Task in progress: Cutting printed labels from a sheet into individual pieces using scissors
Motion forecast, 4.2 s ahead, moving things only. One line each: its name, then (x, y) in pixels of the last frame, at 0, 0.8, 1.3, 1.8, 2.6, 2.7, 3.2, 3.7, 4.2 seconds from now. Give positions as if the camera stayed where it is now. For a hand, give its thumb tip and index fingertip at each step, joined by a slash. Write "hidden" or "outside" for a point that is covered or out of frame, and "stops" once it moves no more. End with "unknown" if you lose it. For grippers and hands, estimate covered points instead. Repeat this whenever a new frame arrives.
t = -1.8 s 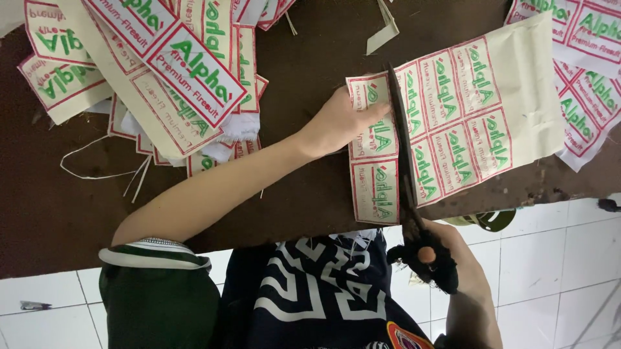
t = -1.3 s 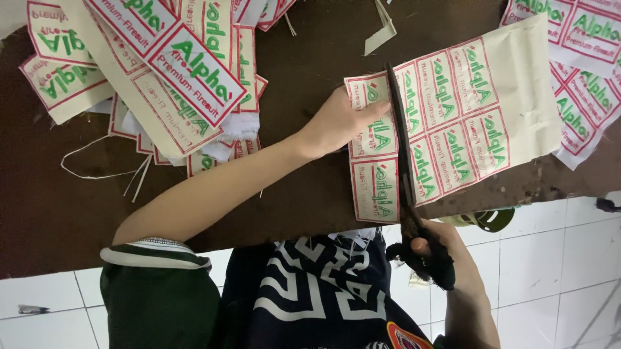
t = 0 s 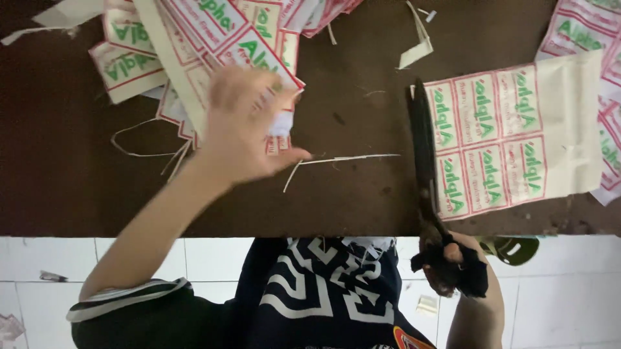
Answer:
large black scissors: (429, 213) (465, 229) (469, 228) (437, 262) (420, 238) stops
cream sheet of printed labels: (512, 136) (512, 136) (538, 140) (474, 88) (474, 88) (474, 89) stops
left hand: (306, 154)/(298, 90) (434, 135)/(427, 126) (487, 169)/(484, 167) (422, 75)/(425, 57) (425, 98)/(425, 66) stops
right hand: (449, 248)/(425, 258) (481, 271)/(473, 282) (485, 277)/(457, 280) (475, 327)/(432, 315) (434, 297)/(404, 290) (439, 298)/(403, 288) (426, 294)/(410, 292) (423, 290)/(397, 284) (424, 292)/(403, 287)

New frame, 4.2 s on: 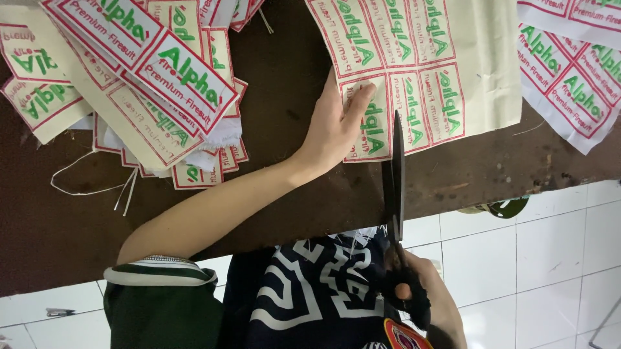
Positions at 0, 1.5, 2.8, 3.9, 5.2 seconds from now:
large black scissors: (396, 229) (395, 222) (397, 211) (396, 213) (400, 208)
cream sheet of printed labels: (422, 68) (431, 74) (424, 77) (424, 96) (425, 99)
left hand: (370, 87)/(370, 53) (383, 104)/(374, 120) (380, 116)/(388, 89) (372, 112)/(381, 86) (376, 118)/(387, 99)
right hand: (406, 288)/(389, 278) (406, 283)/(393, 282) (412, 273)/(388, 271) (397, 280)/(389, 272) (404, 266)/(395, 266)

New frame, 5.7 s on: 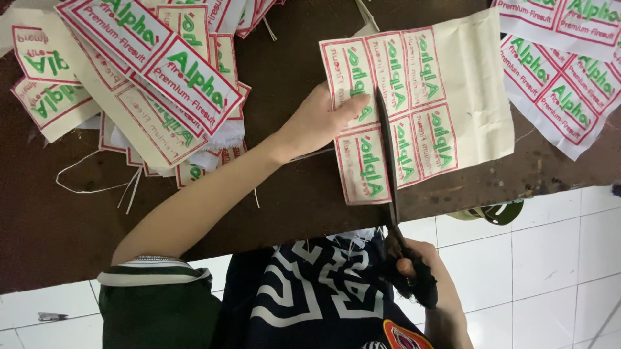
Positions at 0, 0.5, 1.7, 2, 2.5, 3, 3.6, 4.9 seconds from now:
cream sheet of printed labels: (419, 107) (419, 112) (424, 119) (424, 119) (423, 120) (425, 125) (432, 124) (450, 127)
left hand: (369, 96)/(376, 104) (371, 114)/(383, 100) (370, 115)/(378, 112) (371, 116)/(380, 115) (377, 112)/(392, 96) (372, 113)/(387, 111) (371, 113)/(386, 103) (372, 120)/(376, 132)
right hand: (400, 262)/(396, 271) (411, 271)/(391, 269) (421, 271)/(405, 264) (417, 265)/(406, 262) (405, 257)/(404, 261) (414, 267)/(396, 262) (403, 257)/(401, 258) (397, 252)/(399, 262)

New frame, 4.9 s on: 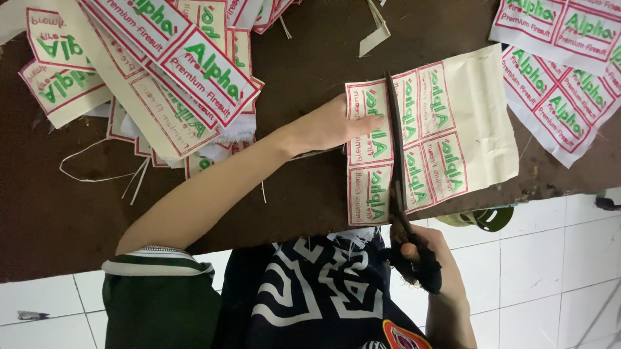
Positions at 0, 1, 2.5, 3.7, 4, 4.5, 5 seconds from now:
large black scissors: (399, 196) (403, 199) (428, 236) (416, 226) stops
cream sheet of printed labels: (454, 128) (454, 128) (424, 57) (426, 87) stops
cream two-label strip: (370, 157) (207, 68) stops
left hand: (385, 119)/(387, 131) outside (387, 74)/(395, 83) (400, 108)/(413, 103) (400, 109)/(415, 102) (399, 111)/(403, 117) (400, 112)/(394, 124)
right hand: (406, 247)/(404, 259) (412, 254)/(403, 254) (437, 292)/(398, 293) (436, 285)/(413, 276) (429, 282)/(411, 276) (423, 280)/(410, 274) (416, 284)/(406, 276)

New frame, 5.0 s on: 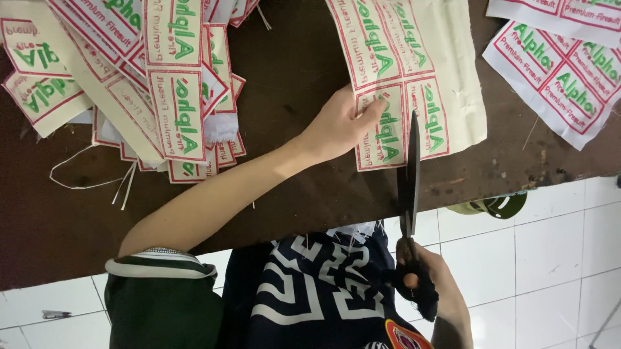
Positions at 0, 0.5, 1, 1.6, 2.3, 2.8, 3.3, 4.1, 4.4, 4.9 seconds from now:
left hand: (385, 102)/(380, 115) (385, 102)/(384, 113) (385, 101)/(398, 96) (384, 99)/(396, 103) (385, 101)/(398, 105) (385, 103)/(397, 108) (385, 102)/(403, 90) (387, 103)/(402, 90) (392, 113)/(394, 114) (392, 114)/(402, 108)

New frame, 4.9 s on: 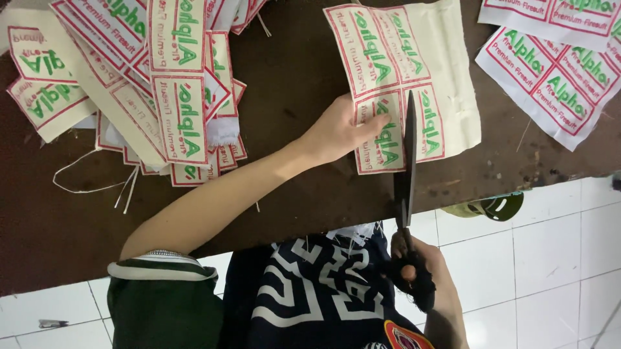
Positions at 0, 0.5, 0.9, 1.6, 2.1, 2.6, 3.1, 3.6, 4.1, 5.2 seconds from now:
cream sheet of printed labels: (407, 85) (404, 86) (403, 84) (409, 107) (410, 108) (413, 112) (414, 108) (418, 121) stops
left hand: (388, 118)/(398, 112) (390, 117)/(399, 107) (391, 104)/(402, 90) (395, 121)/(408, 104) (393, 114)/(404, 101) (395, 123)/(408, 102) (398, 118)/(411, 94) (399, 126)/(411, 106) (394, 126)/(406, 106) (391, 117)/(402, 100)
right hand: (410, 272)/(401, 266) (405, 265)/(403, 265) (399, 262)/(401, 267) (407, 268)/(402, 265) (416, 271)/(402, 263) (411, 270)/(399, 263) (402, 261)/(406, 263) (413, 268)/(391, 259) (408, 262)/(397, 262) (400, 257)/(402, 261)

